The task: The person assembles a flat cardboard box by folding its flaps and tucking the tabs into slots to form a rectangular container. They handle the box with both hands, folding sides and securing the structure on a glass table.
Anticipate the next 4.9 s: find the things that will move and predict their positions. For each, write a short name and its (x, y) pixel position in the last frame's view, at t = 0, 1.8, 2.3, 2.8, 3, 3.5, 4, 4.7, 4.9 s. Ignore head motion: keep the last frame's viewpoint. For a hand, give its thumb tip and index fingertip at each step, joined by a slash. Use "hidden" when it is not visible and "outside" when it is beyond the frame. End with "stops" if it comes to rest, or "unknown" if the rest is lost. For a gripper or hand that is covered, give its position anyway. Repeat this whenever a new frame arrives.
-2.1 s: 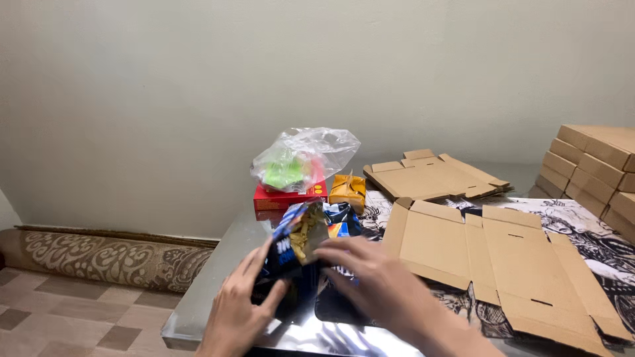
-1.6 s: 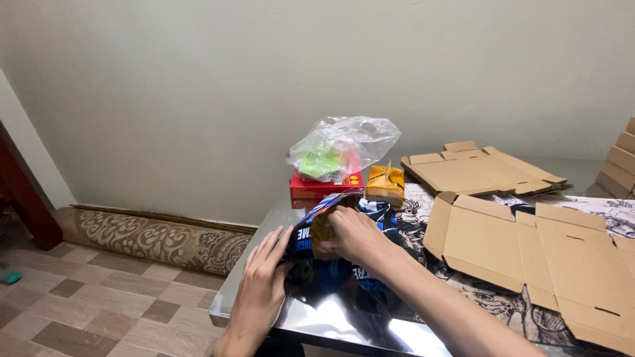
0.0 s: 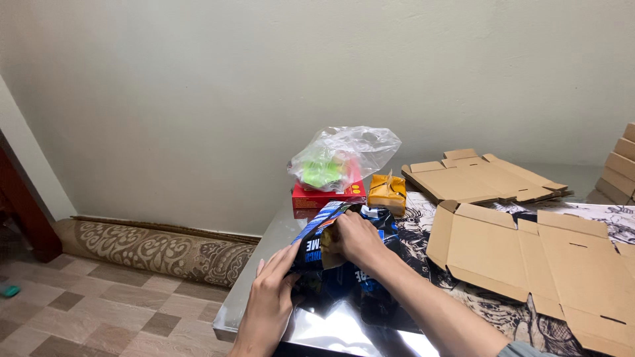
blue and black snack bag: (335, 253) (378, 248) (383, 248) (389, 249) stops
flat cardboard box blank: (544, 270) (544, 270) (544, 270) (544, 270) (544, 270) (544, 270) (544, 270) (544, 270) (559, 278)

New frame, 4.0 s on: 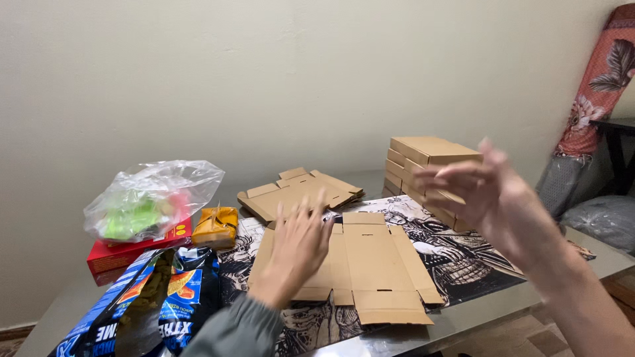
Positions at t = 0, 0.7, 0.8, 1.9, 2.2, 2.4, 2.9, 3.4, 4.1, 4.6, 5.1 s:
flat cardboard box blank: (345, 262) (345, 262) (348, 270) (357, 239) (357, 238) (358, 238) (355, 239) (355, 239) (323, 238) stops
left hand: (334, 223)/(321, 195) (298, 290)/(279, 268) (295, 291)/(282, 268) (277, 262)/(274, 251) (277, 260)/(271, 247) (277, 258)/(278, 250) (282, 259)/(282, 255) (282, 259)/(282, 255) (313, 278)/(319, 282) (329, 292)/(333, 289) (329, 291)/(336, 293)
right hand: (477, 153)/(436, 187) (424, 275)/(433, 251) (424, 274)/(433, 250) (440, 266)/(442, 242) (441, 266)/(442, 241) (441, 265)/(443, 242) (441, 266)/(441, 242) (440, 266)/(441, 243) (413, 267)/(415, 243) (403, 277)/(395, 258) (402, 277)/(395, 258)

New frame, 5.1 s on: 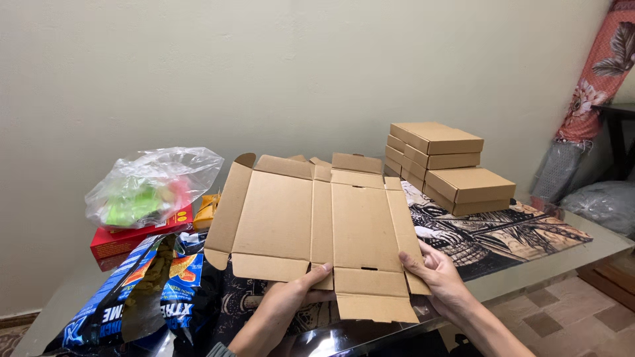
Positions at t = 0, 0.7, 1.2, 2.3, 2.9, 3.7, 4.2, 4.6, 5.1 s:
left hand: (331, 272)/(338, 275) (331, 272)/(339, 276) (331, 271)/(338, 273) (318, 258)/(325, 258) (318, 259)/(326, 259) (319, 259)/(324, 256) (318, 259)/(322, 253) (318, 260)/(321, 253) (321, 261)/(330, 262)

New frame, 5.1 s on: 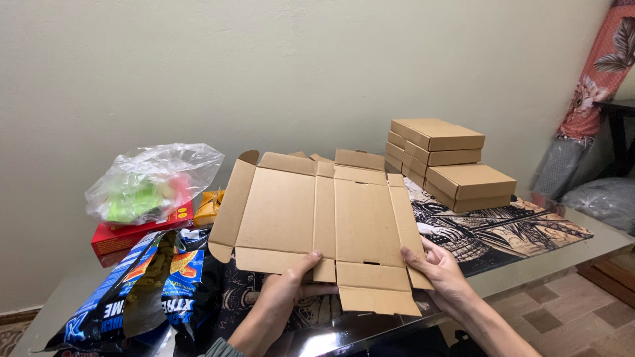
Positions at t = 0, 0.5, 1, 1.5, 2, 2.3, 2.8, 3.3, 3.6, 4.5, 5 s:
flat cardboard box blank: (324, 220) (327, 216) (327, 216) (332, 208) (330, 212) (329, 211) (329, 210) (327, 211) (320, 213) (310, 211) (310, 209)
left hand: (321, 256)/(330, 257) (324, 257)/(325, 250) (352, 294)/(350, 301) (343, 289)/(340, 275) (328, 261)/(340, 271) (327, 263)/(338, 269) (327, 262)/(337, 270) (321, 247)/(333, 252) (314, 250)/(323, 255) (306, 246)/(315, 247) (305, 243)/(314, 245)
right hand: (405, 254)/(398, 237) (405, 254)/(399, 238) (410, 252)/(402, 237) (412, 249)/(406, 234) (409, 253)/(403, 236) (409, 253)/(403, 238) (408, 252)/(403, 236) (406, 253)/(401, 235) (416, 244)/(405, 235) unknown

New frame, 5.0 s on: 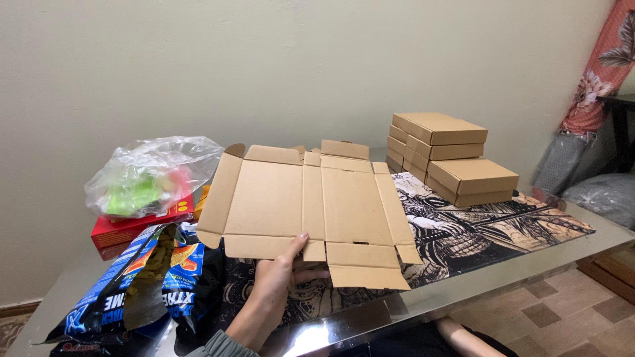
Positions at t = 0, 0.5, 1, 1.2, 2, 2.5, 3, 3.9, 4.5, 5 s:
left hand: (307, 240)/(315, 242) (308, 241)/(317, 242) (305, 241)/(314, 241) (306, 242)/(311, 241) (317, 247)/(323, 248) (318, 249)/(328, 254) (301, 244)/(310, 246) (304, 244)/(310, 241) (304, 245)/(309, 245) (314, 248)/(321, 251)

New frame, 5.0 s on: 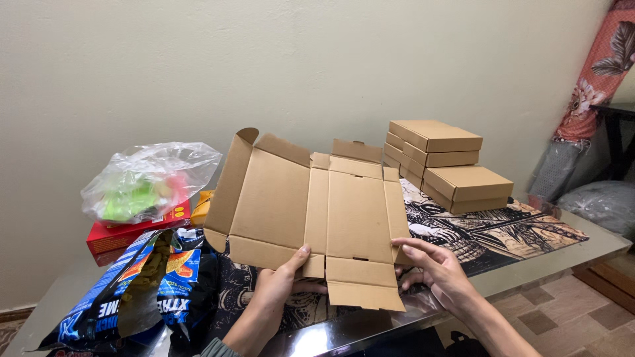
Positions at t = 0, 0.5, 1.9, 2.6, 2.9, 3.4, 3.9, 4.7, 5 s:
flat cardboard box blank: (316, 213) (330, 233) (337, 210) (320, 205) (311, 208) (313, 212) (323, 214) (350, 219) (356, 213)
left hand: (311, 252)/(317, 256) (307, 261)/(314, 260) (324, 258)/(317, 241) (282, 242)/(280, 257) (269, 247)/(255, 241) (283, 256)/(269, 229) (288, 244)/(286, 253) (311, 252)/(316, 229) (316, 252)/(319, 229)
right hand: (406, 255)/(393, 248) (429, 237)/(428, 223) (413, 258)/(427, 250) (413, 257)/(403, 241) (414, 258)/(400, 243) (423, 245)/(405, 232) (427, 236)/(408, 238) (408, 253)/(404, 231) (412, 245)/(421, 219)

